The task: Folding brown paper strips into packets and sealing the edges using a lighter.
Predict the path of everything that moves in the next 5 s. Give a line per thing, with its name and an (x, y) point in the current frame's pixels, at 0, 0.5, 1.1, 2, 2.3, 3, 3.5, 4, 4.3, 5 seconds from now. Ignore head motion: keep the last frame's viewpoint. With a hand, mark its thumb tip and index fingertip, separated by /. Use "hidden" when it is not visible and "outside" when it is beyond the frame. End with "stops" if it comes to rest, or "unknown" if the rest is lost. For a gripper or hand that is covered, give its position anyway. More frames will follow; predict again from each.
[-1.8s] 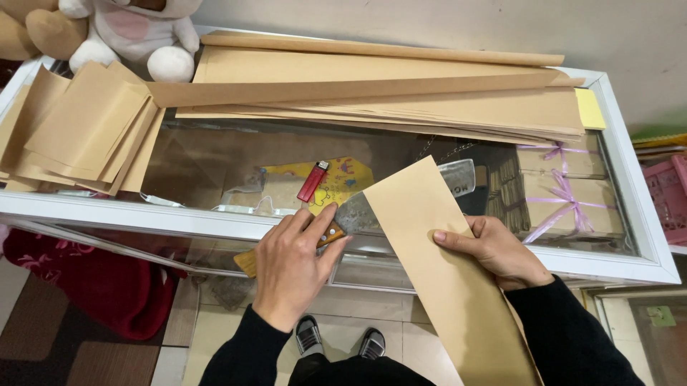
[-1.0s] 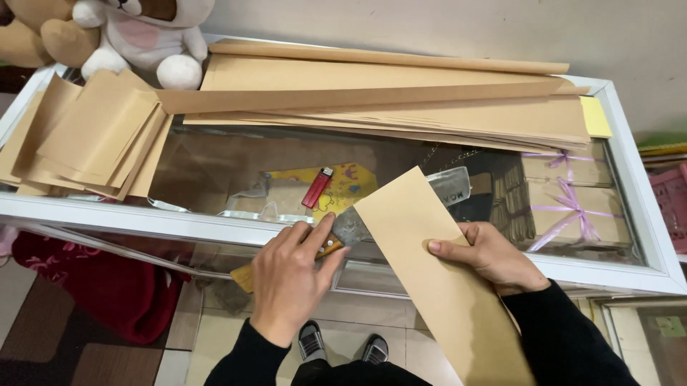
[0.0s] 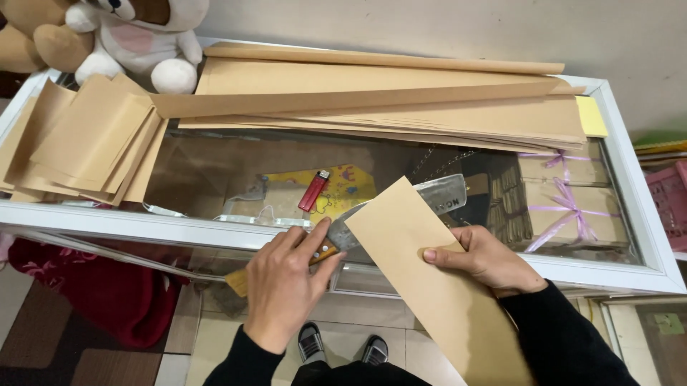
large knife with wooden handle: (343, 233) (317, 234) (203, 198) (206, 188) stops
brown paper strip: (440, 281) (449, 287) (434, 255) (429, 222) (410, 179) (383, 188) (410, 208) (422, 204) stops
brown paper strip: (444, 283) (452, 290) (442, 255) (452, 223) (545, 219) (561, 206) stops
left hand: (342, 256)/(326, 220) (308, 260)/(292, 223) (199, 223)/(181, 210) (399, 188)/(417, 198) (375, 175)/(378, 194) (337, 190)/(344, 207) (373, 206)/(377, 159) (455, 237)/(442, 200) (459, 236)/(446, 202) (393, 212)/(388, 186)
right hand: (425, 256)/(418, 260) (431, 262)/(430, 267) (416, 220)/(422, 226) (456, 159)/(445, 169) (532, 153)/(531, 165) (484, 186)/(468, 198) (468, 196)/(464, 218) (465, 180)/(445, 204) (454, 203)/(468, 217) (459, 201)/(454, 210)

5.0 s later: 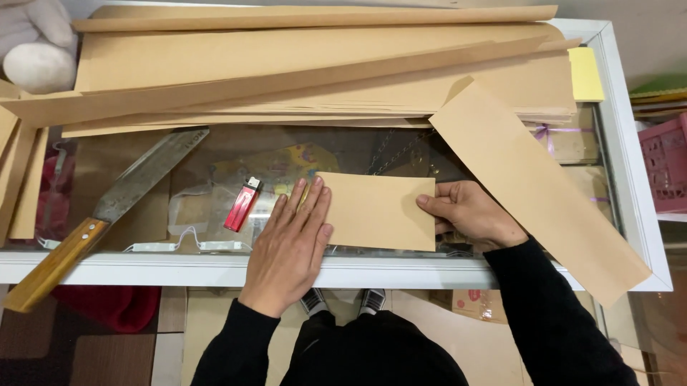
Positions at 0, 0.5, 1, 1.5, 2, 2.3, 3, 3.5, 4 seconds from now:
red lighter: (243, 205) (243, 205) (243, 205) (243, 205) (243, 205) (242, 200) (307, 199) (301, 161) (304, 233)
brown paper strip: (376, 211) (376, 212) (376, 212) (351, 207) (370, 206) stops
left hand: (330, 229)/(328, 193) (331, 228)/(329, 193) (331, 229)/(329, 194) (338, 227)/(328, 192) (313, 221)/(301, 185) (247, 212)/(233, 186) (309, 210)/(315, 197) (305, 169)/(306, 156) (303, 245)/(309, 231)
right hand: (415, 201)/(412, 208) (414, 198)/(411, 206) (416, 201)/(416, 209) (369, 191)/(371, 179) (333, 216)/(331, 188) stops

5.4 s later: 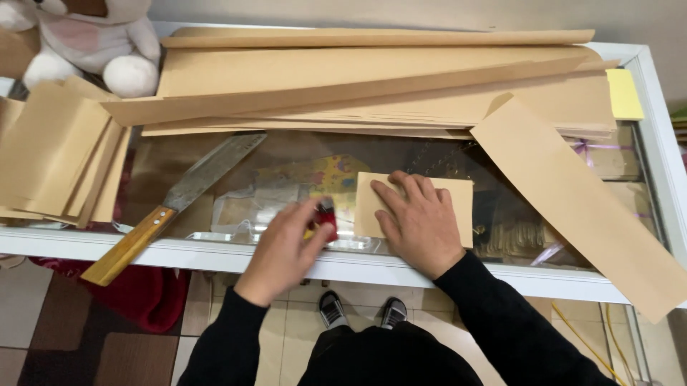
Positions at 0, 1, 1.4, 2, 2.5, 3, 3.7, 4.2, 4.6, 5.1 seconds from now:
red lighter: (326, 220) hidden hidden (295, 193) (292, 180) (276, 185) (274, 197) stops
brown paper strip: (414, 209) (407, 192) (407, 192) (407, 192) (407, 192) (409, 193) (365, 192) (371, 259) (378, 248) (378, 241)
left hand: (335, 228)/(331, 206) (334, 154)/(319, 118) (317, 173)/(302, 136) (292, 173)/(279, 136) (328, 220)/(331, 195) (301, 224)/(314, 190) (379, 232)/(358, 187) (333, 238)/(339, 238) (311, 233)/(315, 191) (322, 237)/(323, 238)

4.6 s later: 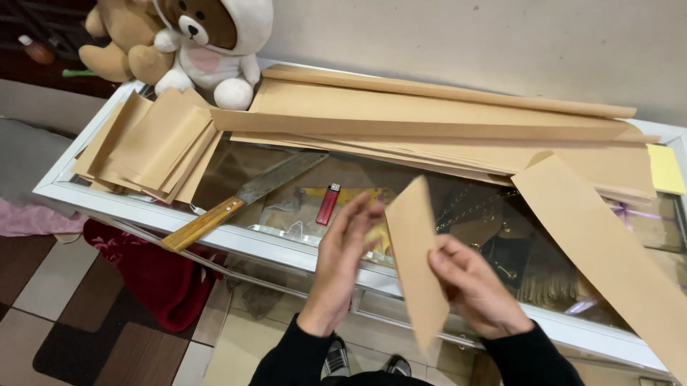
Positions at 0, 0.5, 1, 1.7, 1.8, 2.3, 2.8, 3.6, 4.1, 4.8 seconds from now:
large knife with wooden handle: (249, 194) (249, 194) (248, 196) (330, 230) (331, 229) (333, 230) (379, 229) (382, 226) (346, 236) (368, 239)
brown paper strip: (416, 261) (416, 258) (475, 255) (486, 246) (486, 247) (481, 248) (442, 247) (445, 256) (454, 257) (435, 265)
left hand: (367, 226)/(372, 196) (371, 236)/(370, 239) (246, 212)/(230, 184) (314, 258)/(303, 228) (317, 254)/(305, 227) (317, 256)/(307, 228) (365, 253)/(355, 223) (368, 247)/(359, 218) (334, 261)/(324, 226) (355, 261)/(347, 225)
right hand: (430, 262)/(423, 258) (422, 273)/(417, 273) (480, 259)/(459, 266) (491, 252)/(477, 261) (493, 254)/(478, 261) (487, 255)/(474, 263) (450, 261)/(440, 262) (451, 268)/(443, 270) (461, 269)/(455, 275) (446, 277)/(442, 283)

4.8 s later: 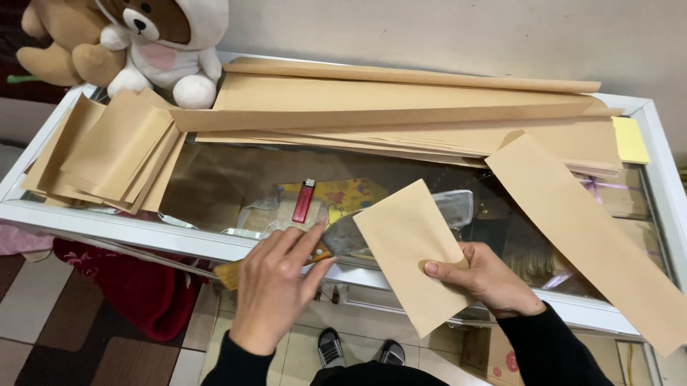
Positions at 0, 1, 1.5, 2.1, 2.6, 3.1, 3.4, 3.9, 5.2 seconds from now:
large knife with wooden handle: (343, 237) (333, 239) (307, 235) (219, 212) (222, 187) stops
brown paper strip: (414, 256) (408, 265) (407, 268) (409, 229) (362, 217) (354, 210) (346, 202) (361, 227) hidden
brown paper strip: (589, 240) (589, 240) (589, 240) (589, 240) (589, 240) (589, 240) (589, 240) (589, 240) (551, 240)
left hand: (332, 260)/(322, 224) (324, 263)/(312, 226) (297, 257)/(284, 220) (219, 233)/(198, 216) (304, 226)/(301, 214) (316, 237)/(320, 211) (341, 252)/(341, 227) (316, 257)/(315, 243) unknown
right hand: (425, 269)/(422, 274) (418, 276)/(416, 281) (417, 277)/(422, 283) (418, 239)/(406, 248) (373, 221)/(371, 215) (367, 227)/(344, 215) (394, 243)/(357, 216) (366, 239)/(366, 230) (588, 245)/(592, 233)

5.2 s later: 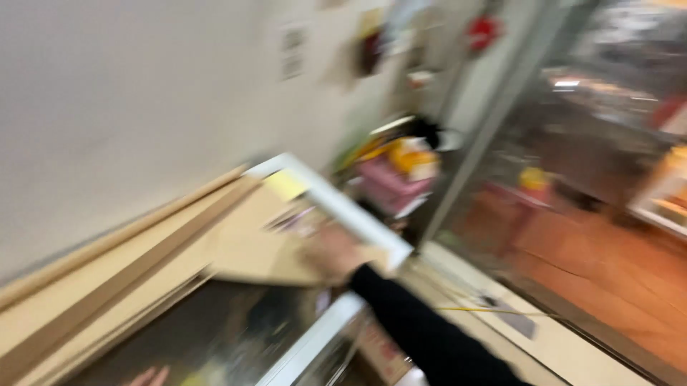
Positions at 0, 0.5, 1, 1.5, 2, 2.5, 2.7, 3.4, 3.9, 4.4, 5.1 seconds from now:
brown paper strip: (295, 255) (305, 221) (173, 318) (104, 373) (138, 360) (175, 340) (173, 339) (177, 337) (178, 336) (180, 336) (170, 336)
right hand: (309, 238)/(306, 230) (305, 233)/(304, 216) (276, 324)/(284, 272) (239, 302)/(237, 308) (234, 306)/(239, 308) (228, 316)/(233, 330) (219, 304)/(236, 317) (227, 313)/(238, 318) (229, 311)/(239, 318) (231, 312)/(242, 317) (209, 293)/(219, 282)

